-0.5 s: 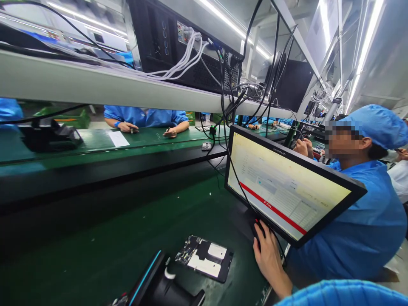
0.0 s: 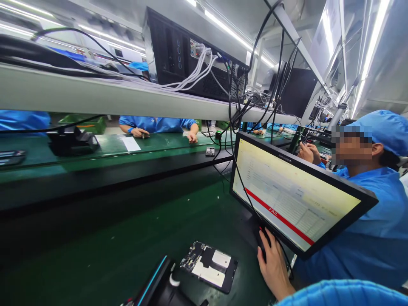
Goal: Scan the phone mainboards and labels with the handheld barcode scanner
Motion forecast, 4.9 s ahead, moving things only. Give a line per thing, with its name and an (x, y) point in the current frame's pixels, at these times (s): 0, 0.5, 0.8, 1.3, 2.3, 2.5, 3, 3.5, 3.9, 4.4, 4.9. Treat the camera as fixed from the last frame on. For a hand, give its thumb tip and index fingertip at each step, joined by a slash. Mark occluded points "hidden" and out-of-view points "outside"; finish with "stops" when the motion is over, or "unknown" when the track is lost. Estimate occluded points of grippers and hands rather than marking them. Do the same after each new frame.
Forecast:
black handheld barcode scanner: (163, 291) (163, 291) (151, 298) (105, 300) (111, 295) (112, 297) (112, 303) (118, 303) (119, 303) (124, 305) outside
right hand: (263, 250)/(259, 230) (226, 281)/(219, 262) outside/(168, 275) (106, 305)/(131, 302) (113, 295)/(130, 300) (114, 297)/(130, 301) (110, 305)/outside (114, 300)/outside (113, 303)/outside (115, 305)/outside outside

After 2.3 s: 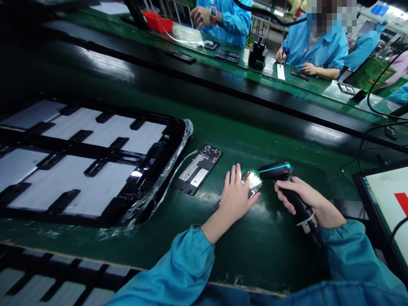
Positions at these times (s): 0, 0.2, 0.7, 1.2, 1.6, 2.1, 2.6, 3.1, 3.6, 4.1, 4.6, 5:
black handheld barcode scanner: (284, 184) (284, 186) (279, 187) (279, 189) (280, 190) (282, 195) (279, 197) (279, 199) (281, 202) (280, 204) (274, 192) (272, 191)
right hand: (275, 181)/(277, 191) (275, 182)/(276, 191) (270, 183)/(271, 193) (270, 182)/(270, 192) (270, 183)/(270, 192) (272, 186)/(271, 195) (270, 187)/(269, 196) (270, 188)/(269, 197) (270, 191)/(269, 199) (269, 194)/(270, 202) (263, 185)/(267, 194) (262, 184)/(266, 193)

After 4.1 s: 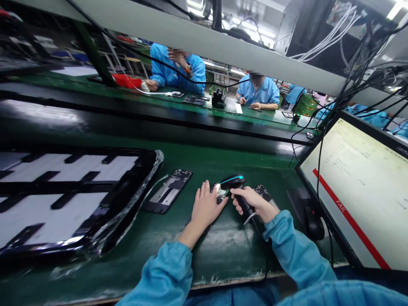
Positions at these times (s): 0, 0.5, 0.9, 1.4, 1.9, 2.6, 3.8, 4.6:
phone frame with mainboard: (210, 202) (212, 201) (211, 201) (211, 200) (210, 200) (212, 200) (205, 204) (201, 205)
left hand: (225, 197)/(218, 185) (226, 199)/(218, 185) (226, 198)/(218, 185) (226, 198)/(218, 185) (226, 198)/(219, 184) (226, 198)/(218, 184) (219, 207)/(219, 190) (222, 206)/(218, 189)

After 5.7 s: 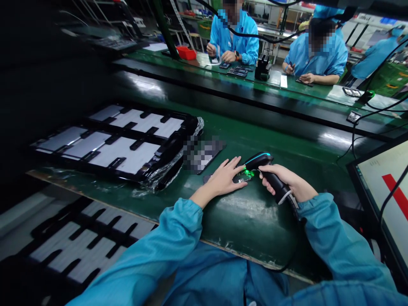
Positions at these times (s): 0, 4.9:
phone frame with mainboard: (229, 178) (244, 199)
left hand: (246, 185)/(246, 168) (248, 191)/(250, 176)

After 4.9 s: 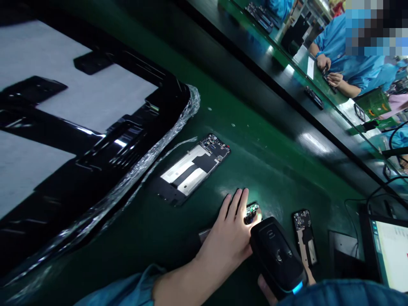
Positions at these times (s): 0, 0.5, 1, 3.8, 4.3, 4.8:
black handheld barcode scanner: hidden hidden (301, 273) hidden hidden (296, 242)
phone frame with mainboard: (235, 224) hidden hidden (246, 244) (246, 244) (239, 245)
white label card: hidden hidden hidden hidden (260, 198) (244, 262)

